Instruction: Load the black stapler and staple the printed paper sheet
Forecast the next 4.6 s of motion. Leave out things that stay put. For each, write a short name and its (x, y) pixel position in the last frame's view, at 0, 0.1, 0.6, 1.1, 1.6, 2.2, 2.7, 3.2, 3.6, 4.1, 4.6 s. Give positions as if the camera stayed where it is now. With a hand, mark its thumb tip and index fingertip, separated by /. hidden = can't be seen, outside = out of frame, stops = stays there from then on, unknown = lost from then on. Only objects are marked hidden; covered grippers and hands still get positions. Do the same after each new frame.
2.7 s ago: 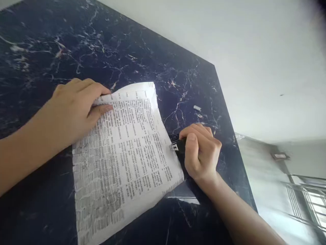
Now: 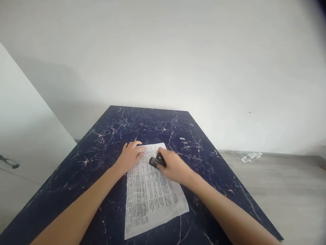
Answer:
black stapler: (158, 162) (152, 166) (193, 168) (185, 166) (127, 162) (160, 167) (165, 164) (157, 159) (157, 160) (157, 153) (160, 157)
printed paper sheet: (152, 187) (153, 188) (189, 181) (179, 178) (118, 179) (152, 180) (156, 178) stops
left hand: (142, 152)/(146, 149) (141, 150)/(145, 146) (136, 145)/(140, 143) (122, 137)/(127, 137) (71, 140)/(78, 139) (129, 145)/(135, 146) (153, 174)/(153, 153) (151, 166)/(151, 155) (146, 151)/(151, 152) (145, 146)/(150, 147) (139, 144)/(139, 139)
right hand: (163, 165)/(162, 161) (158, 170)/(156, 165) (188, 161)/(185, 153) (165, 151)/(165, 139) (108, 149)/(110, 137) (145, 155)/(138, 147) (170, 170)/(167, 162) (169, 156)/(159, 151) (163, 161)/(158, 155) (165, 168)/(153, 169) (164, 161)/(166, 156)

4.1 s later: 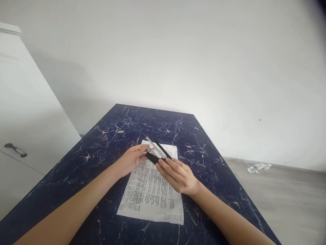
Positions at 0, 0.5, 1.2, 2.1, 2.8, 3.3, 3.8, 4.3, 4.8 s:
small strip of staples: (120, 131) (120, 131) (120, 131) (122, 131) (131, 143) (145, 152) (149, 155) (149, 155) hidden
small strip of staples: hidden (137, 139) hidden (193, 144) stops
left hand: (147, 146)/(152, 147) (140, 143)/(142, 139) (163, 173)/(171, 157) (120, 139)/(122, 134) (128, 143)/(131, 143) (145, 151)/(147, 150) (147, 156)/(148, 154) (147, 157)/(149, 154) (141, 154)/(144, 154)
right hand: (166, 171)/(154, 171) (165, 163)/(167, 158) (163, 170)/(160, 172) (195, 144)/(193, 140) (194, 146)/(193, 142) (195, 147)/(192, 144) (195, 148)/(192, 144) (195, 148)/(192, 144) (182, 150)/(180, 147)

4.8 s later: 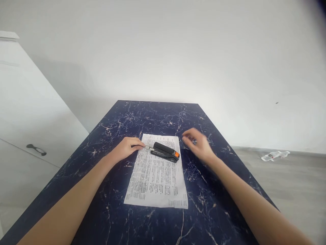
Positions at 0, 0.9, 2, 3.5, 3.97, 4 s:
black stapler: (166, 152) (163, 156) (185, 144) (179, 144) (165, 152) (161, 154)
printed paper sheet: (158, 170) (158, 170) (155, 175) (154, 178) stops
left hand: (143, 147)/(147, 147) (155, 153)/(151, 154) (147, 148)/(149, 139) (147, 147)/(149, 140) (145, 142)/(148, 136) (145, 140)/(147, 135)
right hand: (184, 140)/(183, 137) (165, 161)/(163, 153) (183, 148)/(182, 142) (175, 149)/(171, 139) (167, 154)/(170, 153) (163, 157)/(167, 155)

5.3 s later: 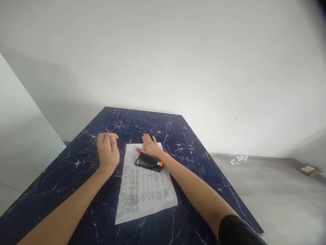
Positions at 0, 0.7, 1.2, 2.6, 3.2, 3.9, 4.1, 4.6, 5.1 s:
black stapler: (149, 163) (131, 160) (137, 164) (158, 159) (158, 160) (161, 157) (159, 160) stops
printed paper sheet: (145, 181) (127, 180) (133, 182) (158, 178) stops
left hand: (112, 137)/(119, 139) (102, 137)/(109, 140) (107, 136)/(113, 141) (143, 169)/(145, 155) (142, 156)/(146, 148) (135, 145)/(136, 144) (141, 148)/(139, 144) (147, 162)/(145, 158) (125, 146)/(126, 143)
right hand: (137, 148)/(142, 137) (126, 143)/(122, 138) (133, 153)/(124, 151) (171, 157)/(159, 153) (162, 161)/(159, 157) (163, 160)/(160, 155) (159, 162)/(160, 154) (167, 157)/(162, 155) (181, 141)/(181, 138)

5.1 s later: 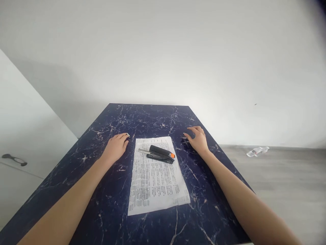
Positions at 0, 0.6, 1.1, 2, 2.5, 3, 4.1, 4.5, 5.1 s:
black stapler: (161, 154) (161, 154) (161, 154) (161, 154) (161, 155) (160, 161) (179, 155) (180, 148) (180, 152)
printed paper sheet: (156, 174) (156, 174) (156, 174) (156, 174) (156, 174) (156, 174) (151, 178) (150, 177) (149, 175)
small strip of staples: (128, 135) (126, 143) (139, 147) (149, 152) hidden hidden hidden hidden hidden
left hand: (128, 141)/(129, 138) (125, 143)/(126, 144) (140, 147)/(139, 146) (148, 154)/(148, 152) (140, 154)/(144, 155) (149, 159)/(150, 160) (145, 155)/(150, 147) (143, 155)/(147, 149) (141, 154)/(146, 147)
right hand: (186, 134)/(186, 131) (183, 137)/(181, 138) (183, 138)/(181, 139) (183, 139)/(180, 139) (166, 152)/(164, 148) (157, 166)/(156, 159) (177, 158)/(173, 153) (177, 151)/(173, 146) (175, 156)/(170, 150)

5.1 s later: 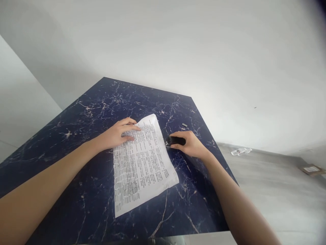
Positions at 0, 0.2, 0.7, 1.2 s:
black stapler: (176, 142) (177, 143) (171, 145) (170, 147)
right hand: (172, 146)/(167, 139) (172, 147)/(168, 140) (164, 148)/(161, 138) (164, 148)/(163, 138)

